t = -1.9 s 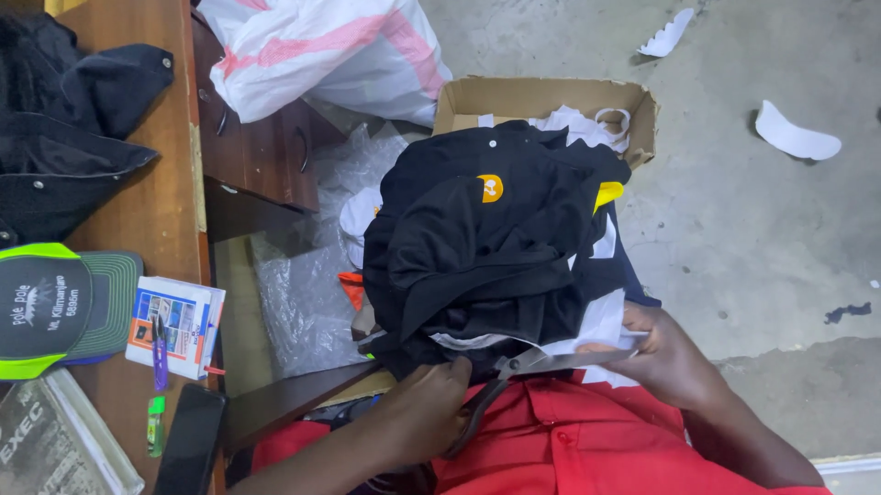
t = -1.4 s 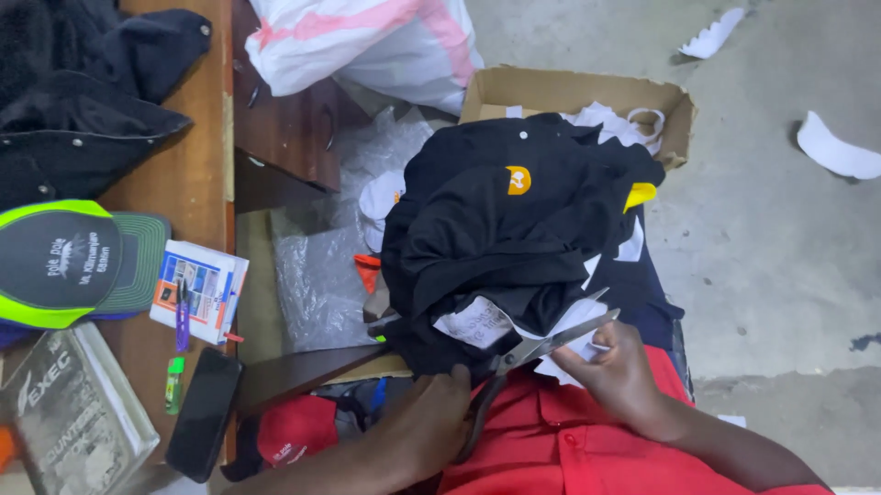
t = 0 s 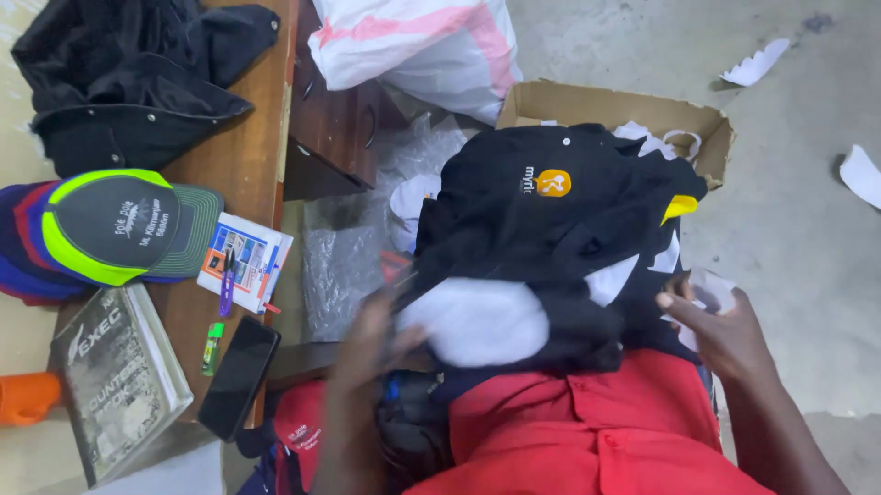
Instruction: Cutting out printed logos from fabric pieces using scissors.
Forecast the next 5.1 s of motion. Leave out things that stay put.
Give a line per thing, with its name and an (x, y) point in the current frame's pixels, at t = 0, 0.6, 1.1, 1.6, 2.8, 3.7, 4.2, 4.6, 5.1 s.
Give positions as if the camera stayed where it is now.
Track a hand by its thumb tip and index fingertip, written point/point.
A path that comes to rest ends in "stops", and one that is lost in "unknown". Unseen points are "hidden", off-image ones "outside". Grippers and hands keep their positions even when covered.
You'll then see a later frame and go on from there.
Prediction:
large black-handled scissors: (390, 296) (421, 284) (445, 275) (517, 226) (481, 251) (495, 207) (567, 260) (472, 233) (447, 225)
black garment with white backing patch: (502, 316) hidden hidden hidden (330, 435) stops
black garment with orange logo: (544, 193) (544, 193) (544, 193) (563, 198) (510, 215) (524, 221) (500, 217) (525, 217) (529, 228)
white backing offcut: (705, 300) (683, 115) (671, 129) (665, 116) hidden hidden hidden hidden hidden
white square backing sheet: hidden hidden hidden hidden (594, 326) (564, 314) (566, 211) (542, 244) (544, 256)
right hand: (662, 294)/(685, 304) (671, 107)/(665, 121) (674, 108)/(671, 119) (642, 168)/(652, 167) (543, 310)/(543, 317) (588, 298)/(599, 284) (599, 174)/(608, 211) (580, 226)/(587, 220) (601, 298)/(588, 257)

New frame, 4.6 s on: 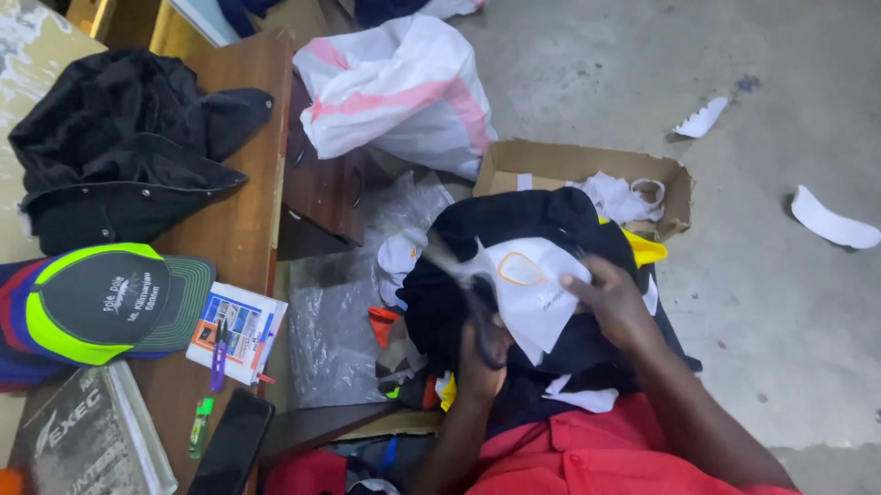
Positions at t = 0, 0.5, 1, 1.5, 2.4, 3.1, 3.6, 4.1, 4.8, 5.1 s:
large black-handled scissors: (468, 286) (444, 280) (489, 329) (514, 336) (563, 350) (568, 372) (560, 344) (552, 348) (552, 330) (545, 328)
black garment with orange logo: (516, 268) (523, 280) (524, 283) (510, 249) (503, 253) (506, 253) (502, 250) (485, 254) (481, 256) (476, 256)
white square backing sheet: (534, 292) (538, 305) (531, 267) (535, 275) (565, 214) (572, 190) (582, 191) (576, 209) (576, 234) (568, 241)
left hand: (505, 321)/(498, 313) (488, 317)/(482, 327) (528, 381)/(537, 358) (515, 271)/(508, 254) (570, 402)/(561, 406) (568, 428)/(566, 417) (578, 398)/(570, 383) (571, 390)/(563, 378) (576, 376)/(561, 359) (561, 369)/(552, 360)
right hand: (567, 273)/(573, 267) (595, 340)/(578, 303) (560, 272)/(566, 283) (525, 314)/(533, 327) (581, 226)/(575, 225) (587, 205)/(580, 215) (599, 219)/(591, 227) (580, 251)/(580, 244) (582, 304)/(581, 296) (579, 310)/(575, 301)

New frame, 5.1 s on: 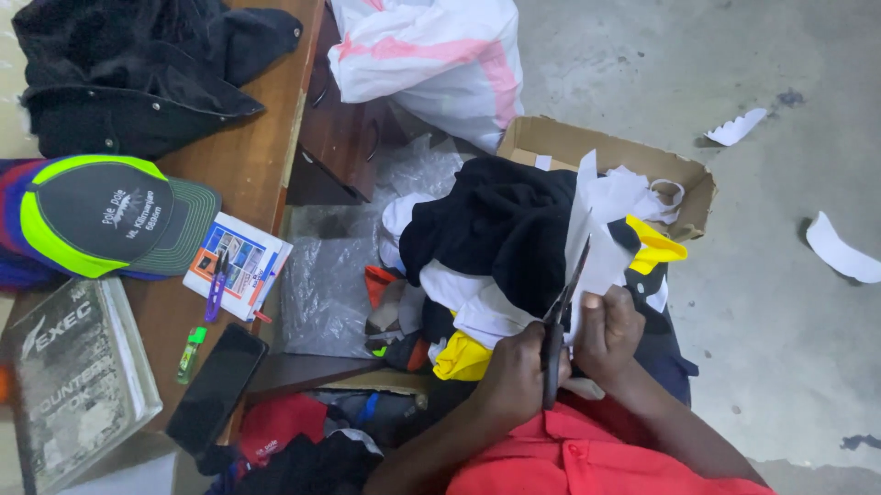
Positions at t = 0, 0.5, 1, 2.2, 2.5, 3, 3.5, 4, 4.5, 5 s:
large black-handled scissors: (559, 311) (520, 325) (520, 371) (525, 379) (529, 372) (531, 370) (527, 366) (504, 370) (532, 371) (521, 363)
black garment with orange logo: (498, 227) (510, 230) (522, 230) (521, 241) (523, 241) (523, 238) (534, 246) (534, 239) (535, 242) (529, 245)
white square backing sheet: (600, 227) (610, 279) (663, 283) (633, 290) (614, 302) (618, 322) (610, 352) (658, 312) (627, 329) (624, 353)
left hand: (569, 355)/(559, 344) (461, 337)/(463, 323) (502, 416)/(497, 397) (510, 432)/(497, 413) (517, 430)/(506, 418) (520, 409)/(509, 409) (496, 395)/(492, 379) (466, 400)/(466, 382) (501, 411)/(497, 410) (472, 381)/(472, 378)
right hand: (598, 299)/(594, 290) (695, 274)/(591, 255) (629, 303)/(641, 267) (614, 314)/(621, 271) (600, 330)/(610, 297) (593, 348)/(606, 314) (577, 354)/(566, 338) (630, 326)/(630, 335) (602, 354)/(599, 352) (638, 340)/(617, 325)

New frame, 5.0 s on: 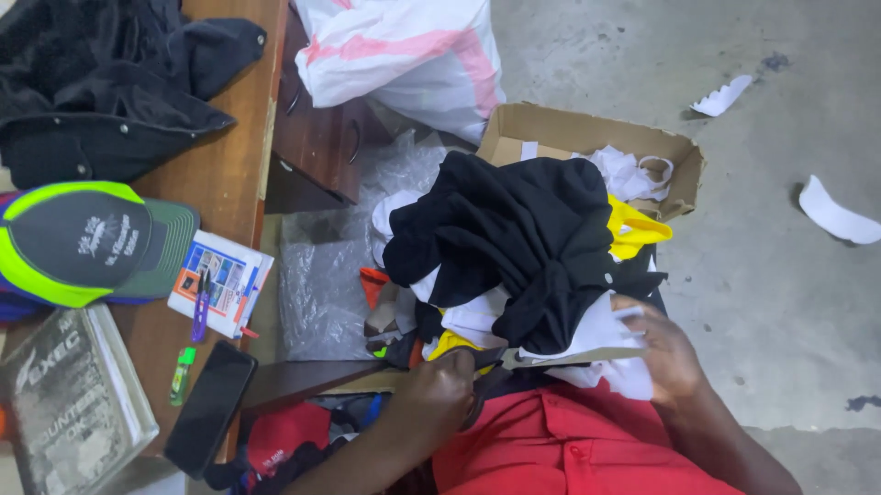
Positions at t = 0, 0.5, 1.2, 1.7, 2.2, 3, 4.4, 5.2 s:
large black-handled scissors: (509, 359) (505, 378) (508, 376) (482, 294) (499, 257) (533, 276) (534, 245) (508, 242)
black garment with orange logo: (516, 237) (521, 241) (514, 240) (517, 238) (517, 238) (535, 251) (485, 242) (507, 233)
white square backing sheet: (606, 344) (627, 319) (583, 362) (599, 366) (622, 160) stops
long white backing sheet with lettering: hidden hidden hidden hidden hidden hidden (579, 227) (608, 246)
left hand: (462, 381)/(461, 378) (480, 423)/(476, 411) (476, 419)/(477, 410) (494, 329)/(489, 314) (531, 300)/(522, 288) (598, 358)/(596, 340) (540, 257)/(536, 243) (524, 271)/(509, 268)
right hand: (624, 328)/(603, 313) (627, 333)/(623, 342) (585, 373)/(569, 360) (614, 360)/(584, 340) (634, 151)/(631, 148) (588, 334)/(562, 315) (617, 229)/(611, 235) (566, 303)/(560, 269)

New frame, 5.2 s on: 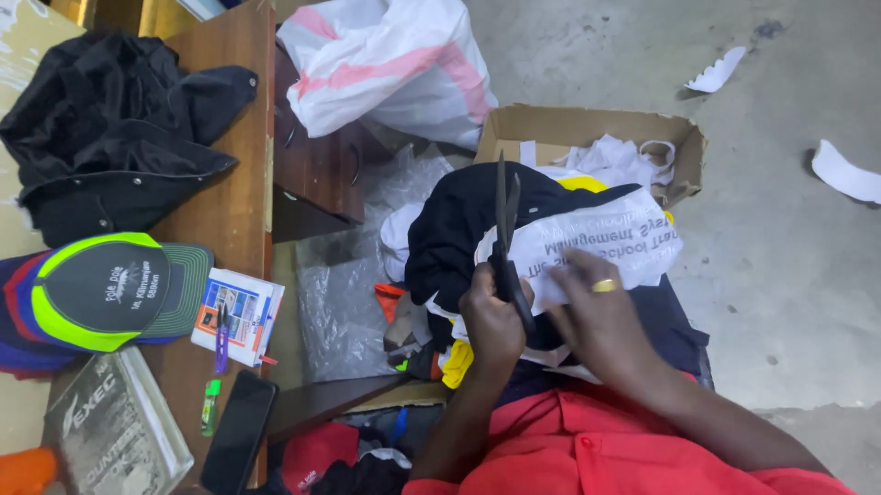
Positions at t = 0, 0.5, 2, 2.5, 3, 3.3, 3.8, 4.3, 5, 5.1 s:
large black-handled scissors: (501, 252) (446, 291) (460, 332) (427, 328) (479, 331) (534, 384) (511, 375) (512, 358) (473, 374) (478, 387)
black garment with orange logo: (502, 241) (504, 233) (501, 238) (480, 243) (486, 245) (494, 247) (486, 244) (478, 246) (504, 247) (508, 251)
long white backing sheet with lettering: (599, 245) (535, 282) (559, 302) (533, 260) (567, 257) (591, 230) (579, 234) (570, 259) (578, 301) (584, 304)
left hand: (519, 277)/(505, 276) (447, 311)/(440, 313) (501, 369)/(496, 355) (489, 355)/(478, 331) (519, 386)/(508, 374) (528, 430)/(522, 415) (510, 423)/(503, 415) (515, 401)/(506, 385) (420, 405)/(425, 392) (432, 429)/(438, 418)
right hand: (564, 305)/(554, 273) (535, 314)/(525, 322) (645, 213)/(658, 217) (612, 200)/(604, 185) (556, 344)/(555, 345) (591, 275)/(575, 285) (571, 295)/(557, 298) (536, 341)/(535, 346) (553, 335)/(549, 339) (565, 338)/(560, 340)

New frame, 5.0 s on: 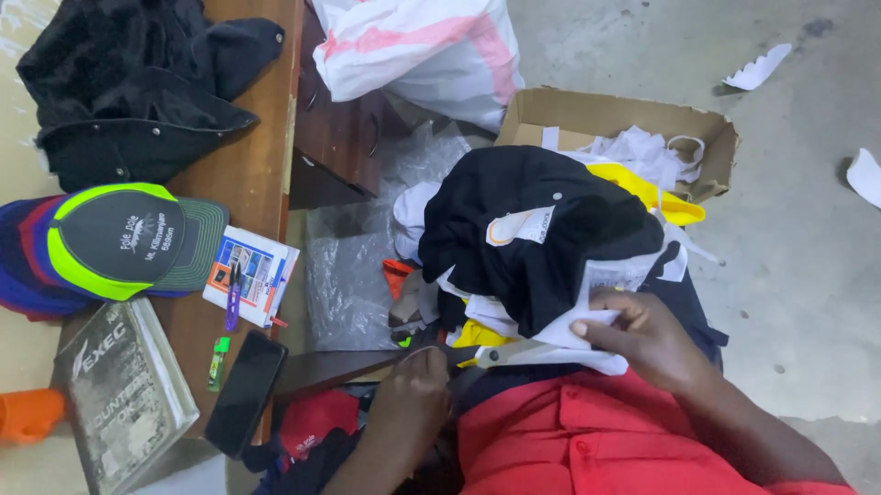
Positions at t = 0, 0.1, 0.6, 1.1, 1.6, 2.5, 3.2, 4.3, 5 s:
large black-handled scissors: (489, 356) (492, 369) (512, 371) (502, 363) (565, 226) (544, 253) (521, 390) (564, 372) (554, 352)
black garment with orange logo: (530, 231) (534, 235) (536, 237) (534, 234) (548, 231) (545, 239) (552, 242) (539, 245) (541, 238)
long white backing sheet with lettering: (606, 292) (613, 295) (614, 299) (600, 292) (604, 290) (643, 281) (659, 275) (664, 274) (674, 271)
left hand: (433, 382)/(439, 369) (444, 406)/(450, 396) (478, 411)/(474, 410) (456, 401)/(457, 391) (563, 284)/(546, 259) (560, 318)/(550, 308) (487, 454)/(470, 445) (536, 425)/(527, 421) (522, 389)/(517, 386)
right hand: (577, 323)/(572, 327) (590, 327)/(584, 329) (585, 353)/(576, 347) (592, 340)/(591, 329) (594, 278)/(580, 304) (596, 329)/(588, 336) (621, 320)/(620, 340) (594, 355)/(595, 370) (640, 318)/(629, 326)

